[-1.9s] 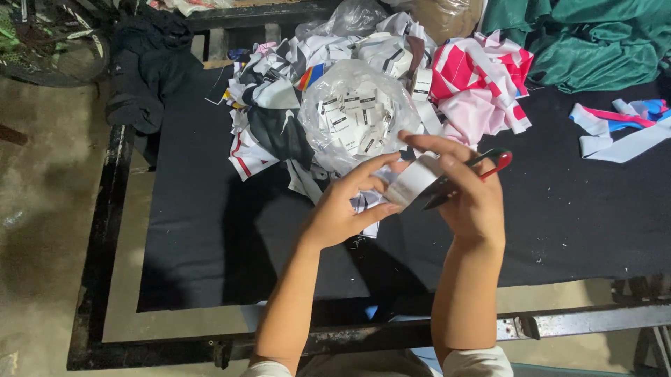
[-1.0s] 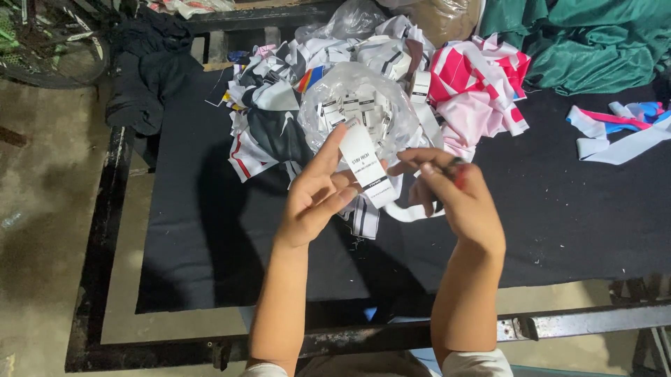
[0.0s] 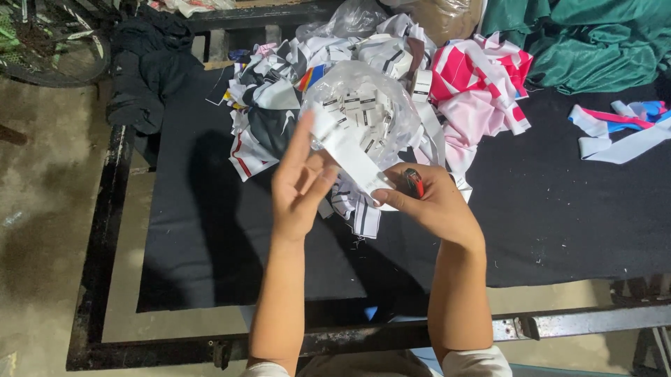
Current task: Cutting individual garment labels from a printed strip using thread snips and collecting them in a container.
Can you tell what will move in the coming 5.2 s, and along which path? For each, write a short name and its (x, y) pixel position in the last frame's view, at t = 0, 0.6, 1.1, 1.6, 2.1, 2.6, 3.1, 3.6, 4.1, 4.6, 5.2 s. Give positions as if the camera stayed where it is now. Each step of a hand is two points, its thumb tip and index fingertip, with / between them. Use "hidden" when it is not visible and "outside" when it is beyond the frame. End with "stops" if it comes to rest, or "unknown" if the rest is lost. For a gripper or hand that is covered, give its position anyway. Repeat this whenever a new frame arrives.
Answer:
red and green thread snips: (413, 182) (394, 202) (426, 173) (457, 156) (443, 153) (418, 157) stops
long white printed label strip: (365, 174) (354, 183) (360, 183) (373, 197) stops
left hand: (333, 170)/(308, 112) (336, 173)/(313, 132) (352, 174)/(336, 139) (368, 187)/(358, 151) (368, 190)/(359, 152) (379, 193)/(368, 148) stops
right hand: (374, 193)/(380, 194) (371, 218)/(369, 214) (401, 165)/(395, 196) (447, 152)/(430, 160) (437, 160)/(429, 134) (412, 156)/(404, 144) stops

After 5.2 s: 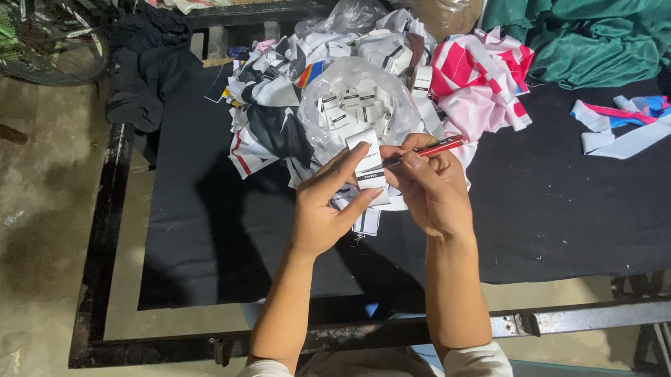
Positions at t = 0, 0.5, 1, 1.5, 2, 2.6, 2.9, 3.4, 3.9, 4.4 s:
red and green thread snips: (417, 153) (415, 154) (414, 155) (412, 155) (412, 155) (457, 148) (432, 169) (446, 170) (432, 166) (420, 164)
long white printed label strip: (377, 194) (378, 194) (378, 195) (378, 196) (377, 196) (393, 202) (392, 204) (398, 202) (387, 202) (384, 201)
short white printed label piece: hidden hidden hidden hidden hidden (353, 146) (352, 150) (383, 163) (380, 152) (365, 163)
left hand: (376, 191)/(367, 148) (376, 192)/(367, 149) (377, 193)/(366, 148) (377, 193)/(366, 149) (378, 193)/(367, 148) (370, 188)/(354, 145) (367, 183)/(348, 143) (365, 174)/(352, 143) (374, 178)/(369, 172) (353, 168)/(355, 151)
right hand: (409, 155)/(404, 144) (408, 155)/(401, 146) (404, 158)/(399, 147) (400, 158)/(397, 148) (398, 162)/(395, 152) (438, 149)/(440, 132) (389, 175)/(383, 159) (385, 170)/(392, 168) (379, 156)/(385, 158) (379, 159)/(383, 161)

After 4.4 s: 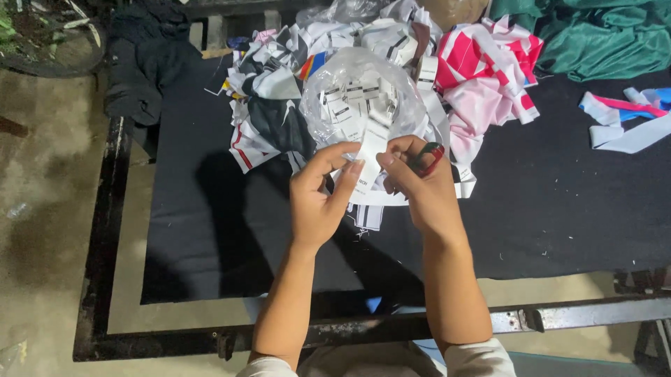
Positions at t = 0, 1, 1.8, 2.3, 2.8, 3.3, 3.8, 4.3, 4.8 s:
red and green thread snips: (426, 160) (445, 159) (454, 152) (468, 147) (398, 172) (427, 164) (434, 163) (427, 167) (426, 172)
long white printed label strip: (388, 199) (396, 197) (401, 197) (395, 198) (385, 211) (384, 226) stops
short white printed label piece: (369, 159) (390, 162) (375, 158) (393, 131) (355, 145) (366, 166) (368, 165) (365, 168) (364, 172)
left hand: (357, 165)/(359, 147) (380, 176)/(370, 169) (352, 158)/(351, 156) (335, 150)/(337, 143) (370, 176)/(370, 160) (366, 175)/(366, 198) (360, 169)/(363, 179) (355, 168)/(353, 178) (353, 170)/(350, 184)
right hand: (383, 155)/(387, 157) (393, 150)/(402, 145) (408, 140)/(412, 138) (430, 131)/(433, 128) (373, 165)/(377, 165) (383, 163)/(383, 158) (388, 160)/(389, 166) (387, 162)/(386, 173) (380, 167)/(383, 180)

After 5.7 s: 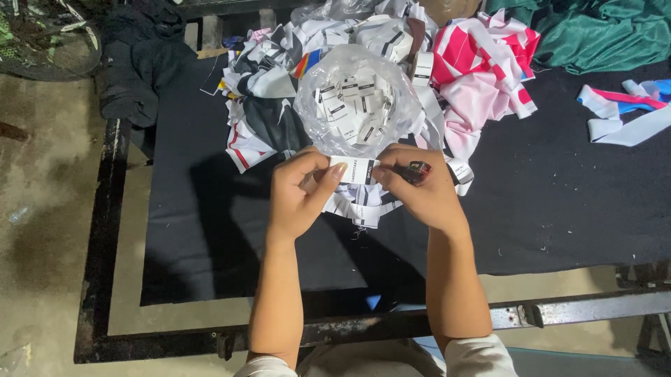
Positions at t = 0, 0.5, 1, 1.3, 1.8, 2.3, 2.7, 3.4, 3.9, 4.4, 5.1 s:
red and green thread snips: (413, 172) (416, 173) (416, 174) (418, 173) (450, 187) (426, 159) (407, 133) (383, 112) (354, 79) (358, 113) (396, 177)
long white printed label strip: (369, 212) (369, 216) (369, 210) (369, 212) (391, 210) (375, 219) (380, 212) (362, 208) (355, 213) (360, 220) (344, 192)
short white printed label piece: (354, 171) (354, 171) (357, 168) (356, 163) (383, 195) (367, 159) (383, 133) (363, 133) hidden hidden hidden
left hand: (342, 164)/(332, 186) (337, 165)/(335, 185) (342, 167)/(338, 178) (343, 168)/(341, 166) (361, 190)/(364, 205) (341, 171)/(338, 161) (325, 163)/(328, 157) (315, 160)/(320, 152) (310, 164)/(314, 158) (324, 163)/(322, 149) (304, 171)/(288, 147)
right hand: (372, 171)/(372, 181) (373, 172)/(373, 178) (379, 171)/(376, 172) (382, 167)/(373, 165) (400, 181)/(398, 166) (386, 154)/(386, 155) (401, 131)/(396, 123) (377, 121)/(368, 112) (378, 79)/(375, 78) (371, 118)/(367, 103) (363, 199)/(362, 185)

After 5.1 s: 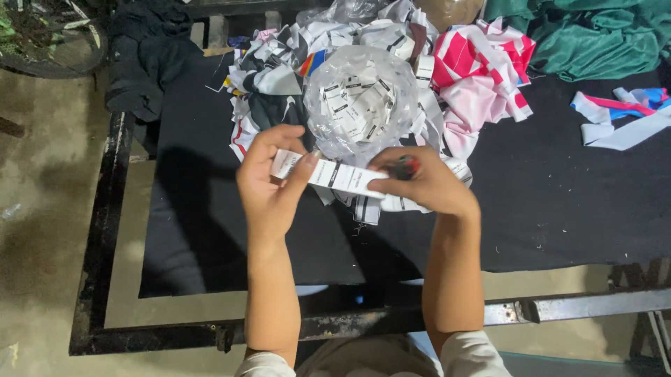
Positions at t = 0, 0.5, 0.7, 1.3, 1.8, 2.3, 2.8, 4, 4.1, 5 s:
red and green thread snips: (402, 167) (486, 144) (506, 144) (522, 143) (421, 174) (424, 156) (402, 158) (487, 130) (491, 130) (476, 133)
long white printed label strip: (351, 179) (363, 158) (372, 157) (398, 165) (390, 178) (381, 178) (366, 145) (400, 109) (403, 107) (394, 113)
left hand: (315, 155)/(300, 131) (301, 148)/(277, 137) (312, 151)/(289, 142) (344, 189)/(344, 148) (387, 214)/(389, 162) (378, 186)/(379, 185) (360, 160)/(358, 125) (336, 142)/(334, 139) (331, 137)/(329, 133) (296, 126)/(291, 113)
right hand: (369, 188)/(368, 174) (429, 150)/(437, 136) (449, 138)/(458, 127) (463, 137)/(469, 129) (399, 187)/(388, 177) (384, 166)/(380, 148) (370, 157)/(355, 133) (474, 103)/(475, 80) (480, 100)/(482, 78) (469, 104)/(466, 90)

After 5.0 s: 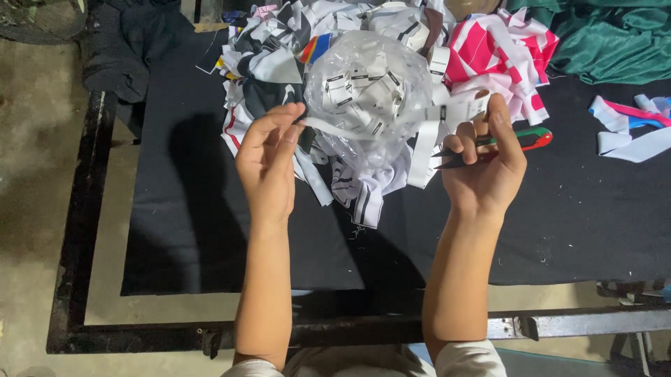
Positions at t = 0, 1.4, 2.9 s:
red and green thread snips: (498, 148) (541, 151) (595, 176)
long white printed label strip: (409, 121) (415, 152) (488, 124)
left hand: (297, 130)/(292, 115) (317, 156)/(319, 148) (374, 125)/(379, 104)
right hand: (494, 116)/(491, 99) (508, 145)/(511, 121) (596, 139)/(586, 147)

